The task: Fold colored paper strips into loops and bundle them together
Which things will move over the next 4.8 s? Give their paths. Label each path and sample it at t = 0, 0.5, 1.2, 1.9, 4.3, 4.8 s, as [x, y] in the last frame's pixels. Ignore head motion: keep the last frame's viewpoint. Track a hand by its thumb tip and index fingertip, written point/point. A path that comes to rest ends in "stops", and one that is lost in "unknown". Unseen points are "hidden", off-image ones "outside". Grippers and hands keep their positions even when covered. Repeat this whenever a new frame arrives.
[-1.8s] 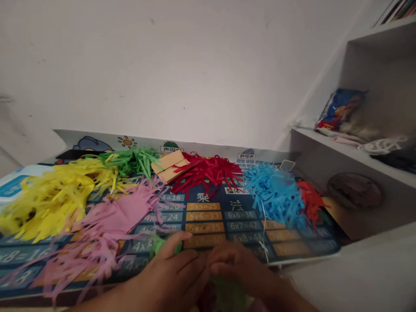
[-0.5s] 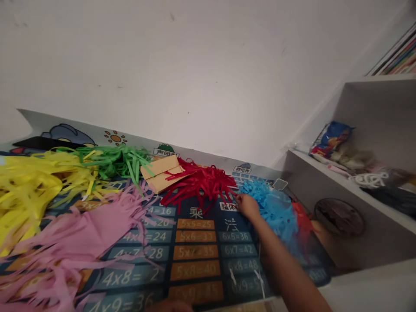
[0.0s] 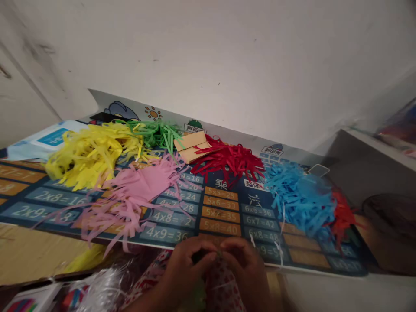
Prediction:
green fringed paper tassel: [197, 293] [200, 307] hidden hidden hidden [212, 281]
white twist tie: [283, 217] [283, 217] [283, 217] [283, 217] [284, 219] [271, 201]
left hand: [214, 253]/[217, 255] [216, 261]/[219, 266] [217, 268]/[219, 275] [220, 266]/[222, 267] unknown
right hand: [223, 254]/[222, 250] [225, 266]/[230, 260] [227, 268]/[227, 268] [230, 264]/[235, 273] [281, 193]/[281, 193] [273, 194]/[274, 197]

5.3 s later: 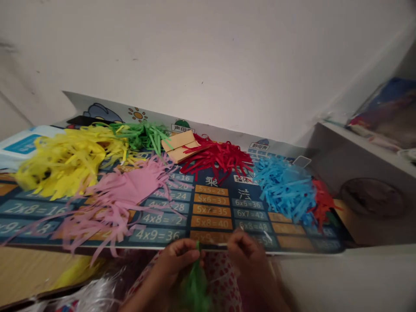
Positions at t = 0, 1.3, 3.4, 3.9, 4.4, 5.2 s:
green fringed paper tassel: [196, 282] [196, 294] hidden hidden hidden hidden
orange fringed paper sheet: [322, 200] [322, 200] [323, 193] [313, 186] [294, 173] [222, 198]
white twist tie: [222, 245] [202, 254] hidden hidden hidden hidden
left hand: [200, 253]/[196, 253] [202, 265]/[195, 263] unknown
right hand: [232, 238]/[231, 247] [208, 262]/[207, 258] [331, 180]/[332, 179] unknown

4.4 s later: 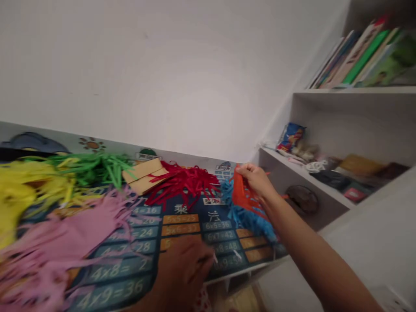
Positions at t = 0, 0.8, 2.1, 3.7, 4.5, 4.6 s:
orange fringed paper sheet: [246, 192] [193, 226] [166, 232] [174, 272] [181, 259] [182, 261]
left hand: [215, 263]/[216, 259] [190, 226]/[192, 219] [168, 245]/[177, 233] [142, 241]/[155, 231] [173, 244]/[166, 255] [172, 244]/[167, 254]
right hand: [236, 168]/[241, 173] [191, 196]/[197, 198] [210, 211]/[207, 204] [196, 268]/[186, 262] [198, 242]/[200, 249] [199, 242]/[201, 247]

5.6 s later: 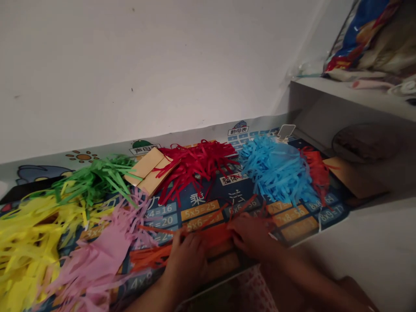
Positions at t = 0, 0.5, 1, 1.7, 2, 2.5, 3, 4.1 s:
orange fringed paper sheet: [214, 237] [210, 233] [211, 233] [207, 231] [210, 230] [209, 229] [210, 229] [212, 223]
left hand: [206, 253]/[207, 249] [197, 238]/[197, 242] [194, 232]/[194, 237] [196, 236]/[202, 238] [193, 235]/[196, 237] [193, 232]/[196, 233] [203, 230]/[206, 233] [204, 231]/[209, 232]
right hand: [237, 235]/[228, 234] [224, 229]/[227, 231] [224, 223]/[230, 227] [218, 231]/[218, 231] [223, 226]/[226, 226] [225, 222]/[228, 223] [215, 224]/[218, 224] [217, 224]/[218, 224]

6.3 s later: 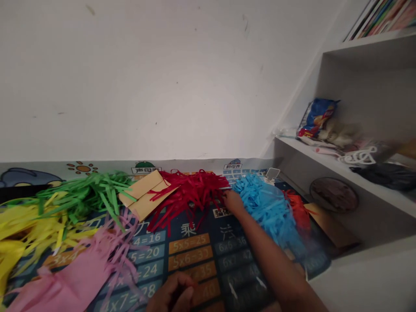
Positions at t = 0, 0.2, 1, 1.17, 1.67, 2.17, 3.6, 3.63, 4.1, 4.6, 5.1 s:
orange fringed paper sheet: hidden [177, 303] [192, 304] [189, 307] [187, 306] outside hidden hidden outside outside outside
white twist tie: hidden hidden hidden hidden hidden hidden [259, 269] [247, 281] [197, 274] [205, 286] [214, 263]
right hand: [221, 197]/[224, 195] [225, 196]/[227, 195] [203, 296]/[201, 297] [202, 301]/[200, 300] [204, 302]/[202, 306] [212, 303]/[208, 309] [268, 285]/[264, 292] [257, 290]/[255, 299] [194, 296]/[195, 307] [211, 263]/[202, 266] [218, 261]/[212, 274]

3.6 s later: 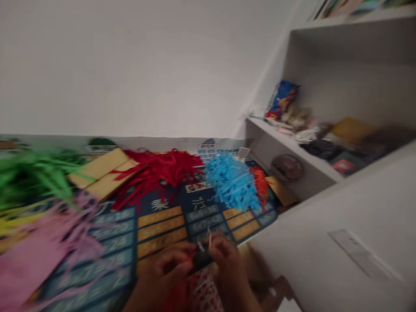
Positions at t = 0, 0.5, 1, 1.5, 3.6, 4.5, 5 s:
blue fringed paper sheet: [233, 179] [233, 179] [233, 179] [233, 179] [226, 177] [164, 225] [115, 248]
white twist tie: [209, 240] [163, 242] [171, 250] [179, 230] hidden hidden hidden
right hand: [216, 245]/[215, 252] [159, 260]/[160, 268] [177, 231]/[169, 235] [182, 228]/[177, 240] [218, 155]/[218, 157] [156, 245]/[146, 240] unknown

